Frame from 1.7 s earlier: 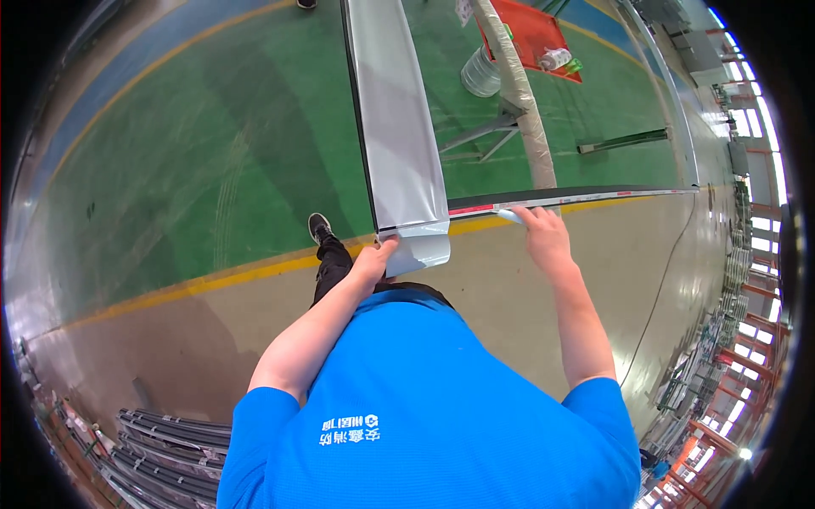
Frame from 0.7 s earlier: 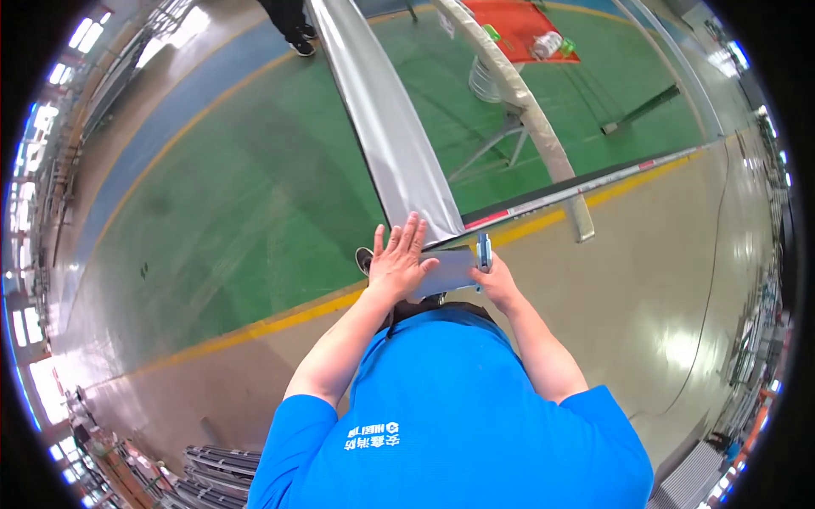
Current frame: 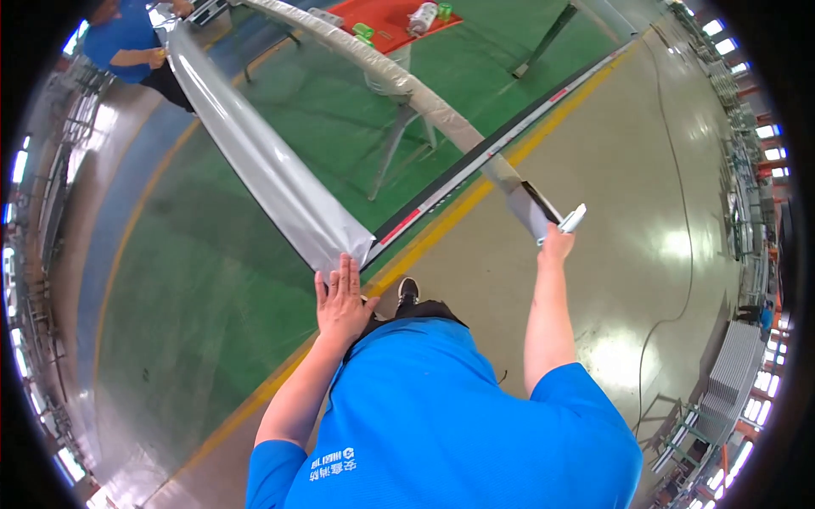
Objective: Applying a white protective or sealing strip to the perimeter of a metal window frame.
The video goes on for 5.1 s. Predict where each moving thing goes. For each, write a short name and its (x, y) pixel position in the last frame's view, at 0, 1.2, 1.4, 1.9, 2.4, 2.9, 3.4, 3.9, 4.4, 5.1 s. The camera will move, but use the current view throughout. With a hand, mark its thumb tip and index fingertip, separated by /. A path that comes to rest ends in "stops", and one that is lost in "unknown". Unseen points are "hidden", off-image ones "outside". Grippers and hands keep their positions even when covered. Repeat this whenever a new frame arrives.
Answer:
light blue utility knife: (572, 219) (368, 247) (362, 243) (373, 243) (404, 202) (369, 207) (366, 215) (388, 189) (414, 185) (406, 182)
white protective film strip: (261, 159) (261, 159) (261, 159) (261, 159) (261, 159) (261, 159) (290, 186) (295, 177) (312, 186) (325, 187)
left hand: (374, 298)/(349, 260) (382, 302)/(386, 273) (379, 308)/(382, 279) (373, 302)/(376, 280) (372, 302)/(373, 288) (315, 273)/(324, 270) (353, 244)/(366, 238) (357, 232)/(375, 217) (369, 246)/(374, 243) (360, 263)/(358, 262)
right hand: (551, 223)/(563, 222) (382, 253)/(378, 235) (378, 251)/(376, 235) (387, 245)/(383, 231) (422, 198)/(420, 191) (374, 223)/(383, 209) (376, 236)/(378, 222) (390, 209)/(399, 199) (408, 190)/(416, 184) (398, 191)/(407, 186)

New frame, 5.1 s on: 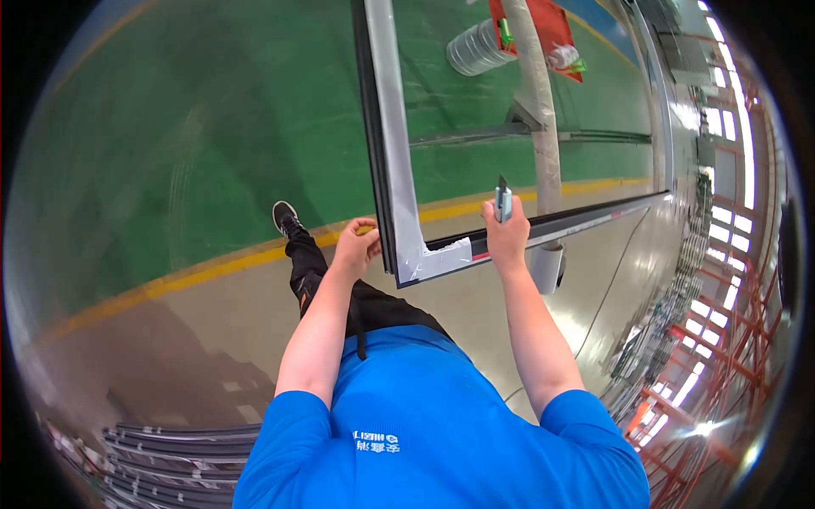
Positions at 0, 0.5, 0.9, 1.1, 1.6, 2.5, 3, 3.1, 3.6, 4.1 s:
light blue utility knife: (503, 202) (512, 207) (509, 203) (508, 201) (505, 201) (506, 204) (497, 182) (503, 159) outside outside
white protective film strip: (392, 127) (344, 94) (340, 85) (338, 75) (340, 67) (347, 6) outside outside outside outside
left hand: (378, 230)/(376, 227) (377, 196)/(398, 195) (384, 205)/(388, 209) (372, 215)/(380, 217) (354, 218)/(377, 217) (313, 96)/(358, 128) (385, 60)/(369, 60) (379, 21)/(366, 25) outside outside
right hand: (490, 204)/(500, 206) (508, 204)/(517, 206) (505, 203)/(515, 205) (503, 202)/(513, 204) (503, 203)/(512, 204) (504, 208)/(512, 209) (479, 171)/(484, 180) (481, 145)/(485, 156) outside outside

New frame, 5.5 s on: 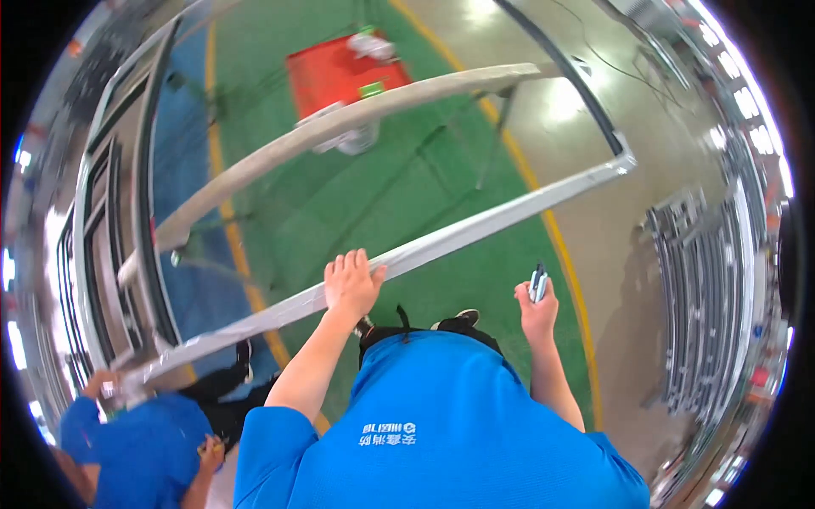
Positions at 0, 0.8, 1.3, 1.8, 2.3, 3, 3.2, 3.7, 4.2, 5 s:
light blue utility knife: (537, 284) (651, 277) (675, 219) (637, 121) (571, 78) (576, 53) (586, 45) (603, 63) (600, 70) (608, 80)
roll of white protective film: (581, 69) (581, 69) (581, 69) (581, 69) (573, 66) (595, 51) (614, 49) (640, 77) (635, 66) (628, 70)
left hand: (381, 269)/(359, 249) (564, 178)/(550, 190) (612, 173)/(598, 184) (610, 184)/(596, 191) (621, 187)/(600, 186) (610, 82)/(599, 88) (613, 75)/(602, 79) (629, 91)/(628, 98) (627, 81)/(626, 90) (628, 90)/(625, 95)
right hand: (521, 284)/(527, 288) (643, 272)/(642, 276) (668, 216)/(669, 219) (639, 127)/(638, 126) (574, 86)/(575, 91) (586, 60)/(580, 64) (598, 51)/(591, 56) (616, 71)/(607, 79) (611, 72)/(608, 83) (614, 81)/(611, 87)

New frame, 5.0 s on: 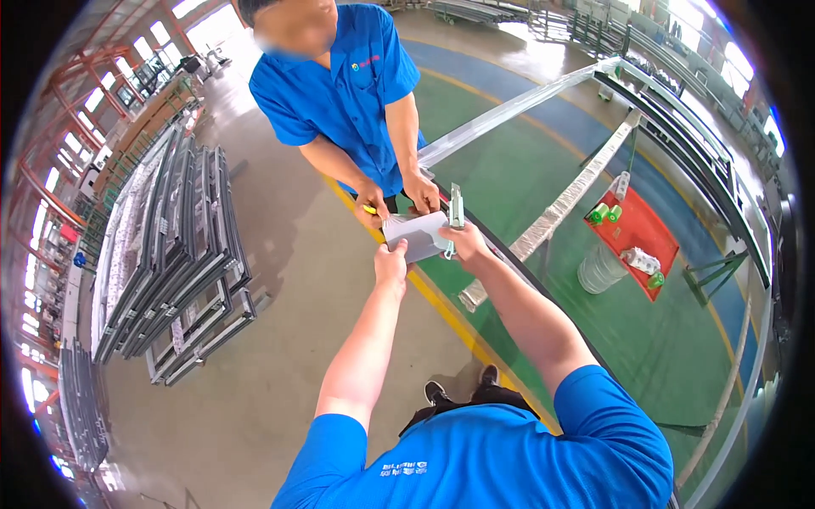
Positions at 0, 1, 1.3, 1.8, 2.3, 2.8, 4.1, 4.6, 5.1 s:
light blue utility knife: (455, 214) (476, 275) (487, 291) (510, 305) (581, 411) (637, 484) hidden (703, 493) (701, 493)
roll of white protective film: (419, 237) (458, 325) (466, 350) (493, 370) (576, 456) outside hidden hidden hidden
white protective film strip: hidden (412, 281) (428, 305) (460, 318) (537, 365) (627, 461) (696, 502) (684, 492) (680, 491)
left hand: (403, 238)/(403, 241) (425, 322)/(411, 321) (431, 336)/(418, 333) (454, 358)/(445, 355) (544, 450)/(534, 447) outside unknown
right hand: (438, 229)/(440, 225) (465, 305)/(464, 300) (471, 319)/(472, 314) (494, 335)/(494, 328) (573, 431)/(574, 422) (632, 498)/(632, 487) unknown

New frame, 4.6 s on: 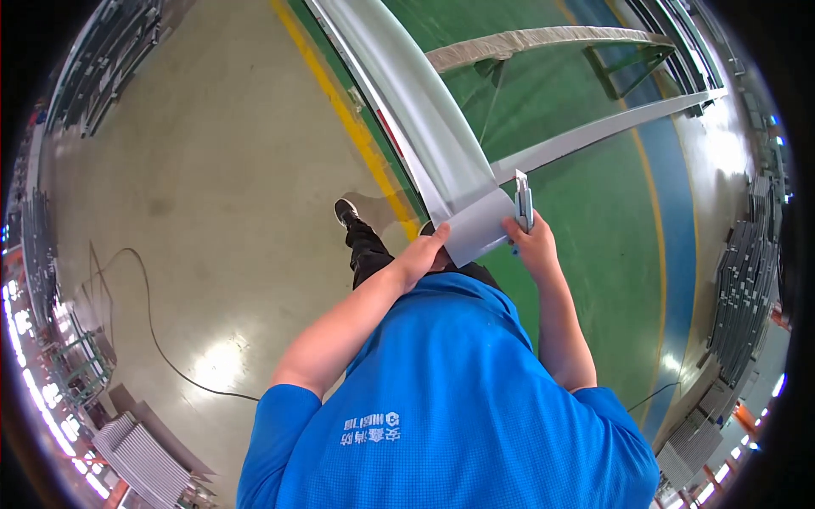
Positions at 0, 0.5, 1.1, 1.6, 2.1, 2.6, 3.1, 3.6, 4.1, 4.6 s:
light blue utility knife: (523, 204) (520, 204) (480, 161) (521, 131) (469, 204) (463, 209) (526, 179) (470, 160) (466, 158) (511, 202)
roll of white protective film: (479, 227) (474, 225) (465, 224) (470, 217) (468, 229) (471, 228) (476, 222) (476, 223) (434, 245) (322, 183)
white protective film strip: (407, 89) (396, 83) (376, 61) (389, 66) (412, 92) (412, 90) (409, 88) (393, 75) (391, 71) (372, 38)
left hand: (445, 222)/(463, 248) (442, 206)/(456, 239) (428, 194)/(448, 220) (430, 201)/(450, 218) (448, 219)/(456, 239) (450, 219)/(456, 238) (447, 216)/(454, 237) (449, 215)/(452, 226) (408, 238)/(418, 248) (306, 192)/(318, 195)
right hand: (503, 220)/(512, 222) (500, 221)/(509, 224) (466, 185)/(470, 188) (506, 152)/(515, 157) (480, 212)/(477, 193) (482, 215)/(475, 200) (544, 186)/(535, 175) (474, 178)/(476, 177) (462, 167)/(461, 171) (498, 192)/(496, 198)

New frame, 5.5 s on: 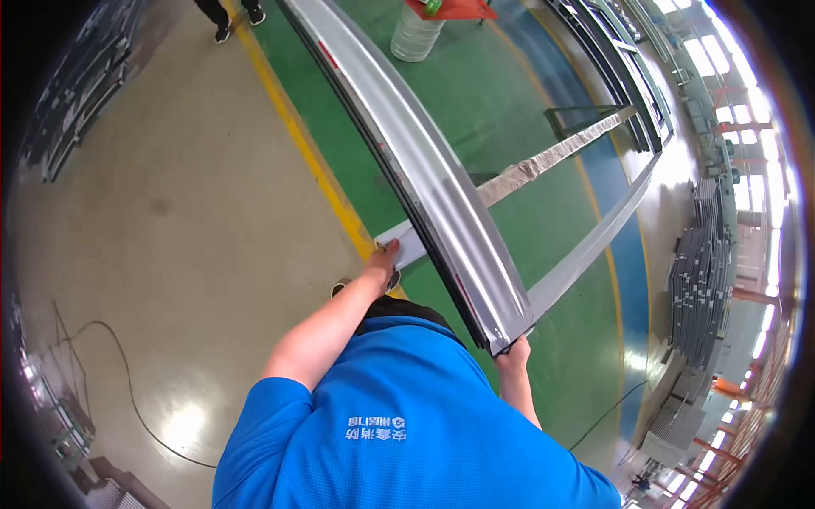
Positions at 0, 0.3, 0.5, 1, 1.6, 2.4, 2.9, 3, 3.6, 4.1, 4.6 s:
light blue utility knife: (528, 332) (514, 339) (523, 352) (510, 350) (521, 327) (534, 328) (552, 306) (588, 320) (489, 337) (510, 331) (523, 325)
roll of white protective film: (400, 244) (406, 246) (408, 238) (416, 211) (416, 211) hidden hidden hidden hidden hidden hidden
white protective film strip: (407, 146) (407, 146) (385, 119) (345, 75) (368, 123) (420, 192) (395, 173) (392, 172) (385, 163) (383, 169) (397, 179)
left hand: (390, 240)/(394, 247) (387, 239)/(380, 240) (440, 264)/(455, 230) (360, 114)/(367, 82) (381, 184)/(399, 148) (455, 336)/(465, 339) (502, 291)/(498, 284) (494, 289)/(488, 284) (484, 296)/(473, 289) (483, 296)/(475, 287) (501, 296)/(495, 289)
right hand: (515, 327)/(505, 314) (505, 329)/(496, 322) (517, 339)/(512, 343) (512, 337)/(503, 340) (545, 333)/(544, 315) (526, 320)/(525, 322) (545, 298)/(545, 302) (583, 302)/(583, 304) (487, 320)/(491, 330) (503, 317)/(518, 328) (516, 313)/(510, 320)

